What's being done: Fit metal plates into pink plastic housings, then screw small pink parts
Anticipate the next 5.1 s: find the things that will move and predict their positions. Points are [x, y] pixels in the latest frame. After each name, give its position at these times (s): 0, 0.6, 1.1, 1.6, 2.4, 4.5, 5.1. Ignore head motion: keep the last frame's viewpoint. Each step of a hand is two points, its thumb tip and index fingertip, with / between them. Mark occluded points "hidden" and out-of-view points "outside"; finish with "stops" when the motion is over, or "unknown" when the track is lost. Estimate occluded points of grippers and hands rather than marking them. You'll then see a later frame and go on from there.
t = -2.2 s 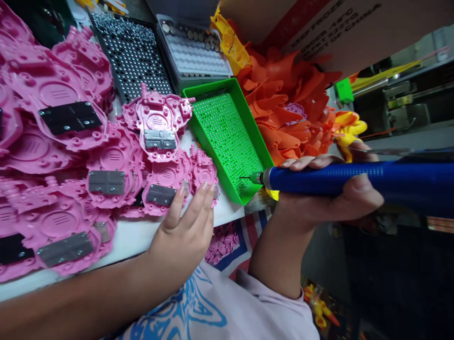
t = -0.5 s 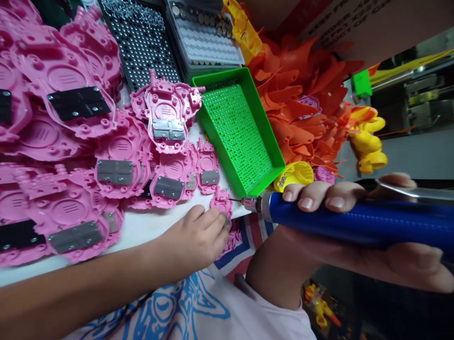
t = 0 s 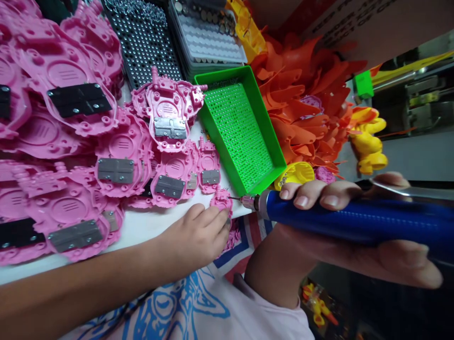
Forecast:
blue electric screwdriver: [355, 218] [358, 218] [355, 220] [356, 221] [344, 233] [340, 222] [376, 218]
right hand: [428, 248]/[394, 180] [419, 247]/[386, 179] [429, 255]/[407, 187] [441, 263]/[405, 186] [360, 260]/[373, 199] [429, 237]/[390, 188] [400, 243]/[381, 188]

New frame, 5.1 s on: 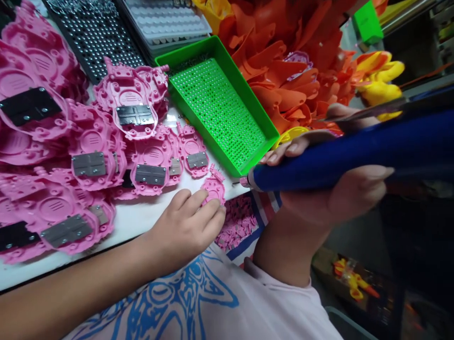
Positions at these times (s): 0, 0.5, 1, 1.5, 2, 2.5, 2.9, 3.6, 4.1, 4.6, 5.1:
blue electric screwdriver: [348, 156] [391, 130] [383, 121] stops
pink housing with metal plate: [214, 192] [214, 190] [213, 191] [209, 193] [208, 196] [207, 197] [207, 197] [205, 199] [202, 202] [211, 206] [206, 199]
left hand: [215, 223]/[222, 212] [210, 223]/[225, 213] [212, 221]/[220, 211] [211, 221]/[211, 219] [209, 223]/[210, 221] [208, 222]/[209, 223] [208, 221]/[208, 223] [212, 226]/[206, 231] [211, 228]/[205, 234] [214, 245]/[214, 248] [210, 244]/[210, 248]
right hand: [368, 174]/[353, 123] [347, 127]/[378, 125] [249, 191]/[256, 171] [218, 184]/[216, 178] [221, 189]/[218, 190] [223, 183]/[221, 177] [213, 174]/[214, 173] [209, 190]/[204, 185] [207, 191]/[200, 191] [215, 192]/[210, 168] [239, 184]/[235, 176]

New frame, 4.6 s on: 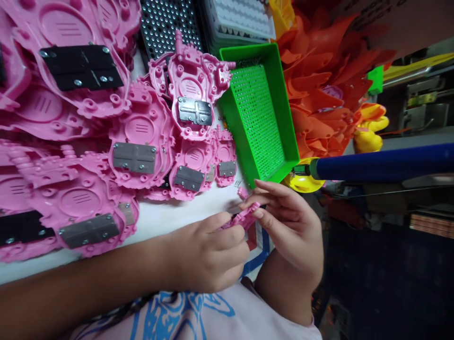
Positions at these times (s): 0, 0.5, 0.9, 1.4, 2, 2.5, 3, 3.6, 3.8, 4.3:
pink housing with metal plate: [242, 219] [232, 209] [233, 210] [232, 210] [229, 207] stops
small pink plastic part: [243, 193] [243, 193] [246, 193] [243, 202] [234, 194] [233, 195] [243, 197] [235, 199] stops
left hand: [238, 259]/[234, 260] [239, 258]/[232, 260] [238, 257]/[230, 259] [236, 244]/[226, 249] [233, 243]/[225, 249] [234, 241]/[224, 250] [235, 246]/[225, 252] [235, 245]/[222, 254] stops
right hand: [252, 207]/[256, 183] [266, 200]/[268, 192] [245, 204]/[248, 195] [241, 208]/[243, 204] [236, 205]/[234, 199] [236, 205]/[235, 199] [243, 202]/[245, 200] [235, 203]/[240, 204] stops

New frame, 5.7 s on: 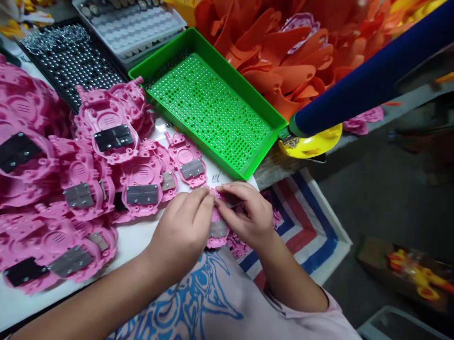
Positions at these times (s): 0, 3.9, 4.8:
blue electric screwdriver: [369, 80] [352, 201] [377, 182]
pink housing with metal plate: [217, 221] [218, 231] [215, 212]
left hand: [208, 211]/[213, 196] [214, 203]/[218, 184] [218, 233]/[219, 232]

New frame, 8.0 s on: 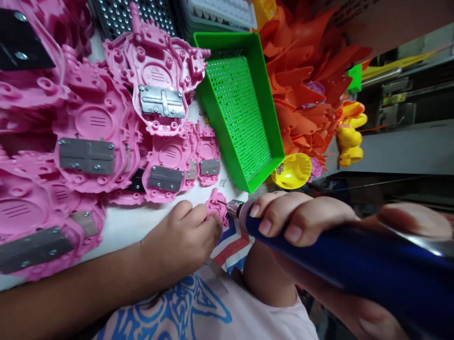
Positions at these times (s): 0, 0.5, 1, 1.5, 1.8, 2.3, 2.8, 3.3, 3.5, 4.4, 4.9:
blue electric screwdriver: [344, 255] [427, 267] outside outside outside [432, 220] [391, 210] [372, 210] [371, 206] hidden [420, 164]
pink housing with metal plate: [208, 157] [208, 157] [208, 157] [218, 191] [217, 183] [216, 194] stops
left hand: [213, 232]/[213, 231] [222, 253]/[224, 245] [215, 218]/[225, 203] [227, 240]/[228, 237] [218, 227]/[227, 214] [222, 233]/[225, 226] [226, 234]/[224, 228] [225, 233]/[224, 230] [225, 233]/[224, 230] [225, 231]/[221, 230] [218, 230]/[221, 226]

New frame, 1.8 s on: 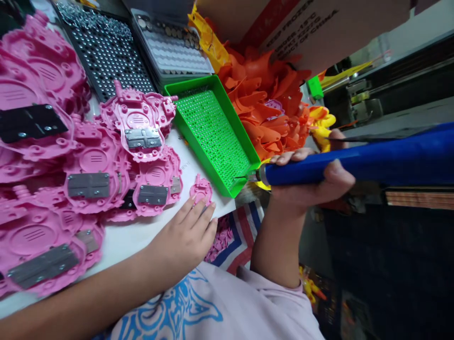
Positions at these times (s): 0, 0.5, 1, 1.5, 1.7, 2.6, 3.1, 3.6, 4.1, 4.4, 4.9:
blue electric screwdriver: [355, 162] [315, 198] [293, 195] [291, 198] [289, 195] [273, 202] [335, 160] [330, 154] [336, 154] [340, 156] [314, 195]
pink housing with metal plate: [201, 195] [201, 204] stops
left hand: [207, 234]/[215, 221] [212, 239]/[215, 233] [214, 239]/[214, 235] [213, 238]/[214, 237] [214, 238]/[214, 236] stops
right hand: [339, 164]/[331, 141] [354, 213]/[333, 162] [328, 210]/[311, 165] [325, 216]/[318, 160] [336, 215]/[312, 162] [283, 222]/[279, 164] [350, 156]/[341, 131] [327, 151]/[313, 140] [333, 154]/[315, 140] [337, 156]/[325, 137] [396, 196]/[378, 144]

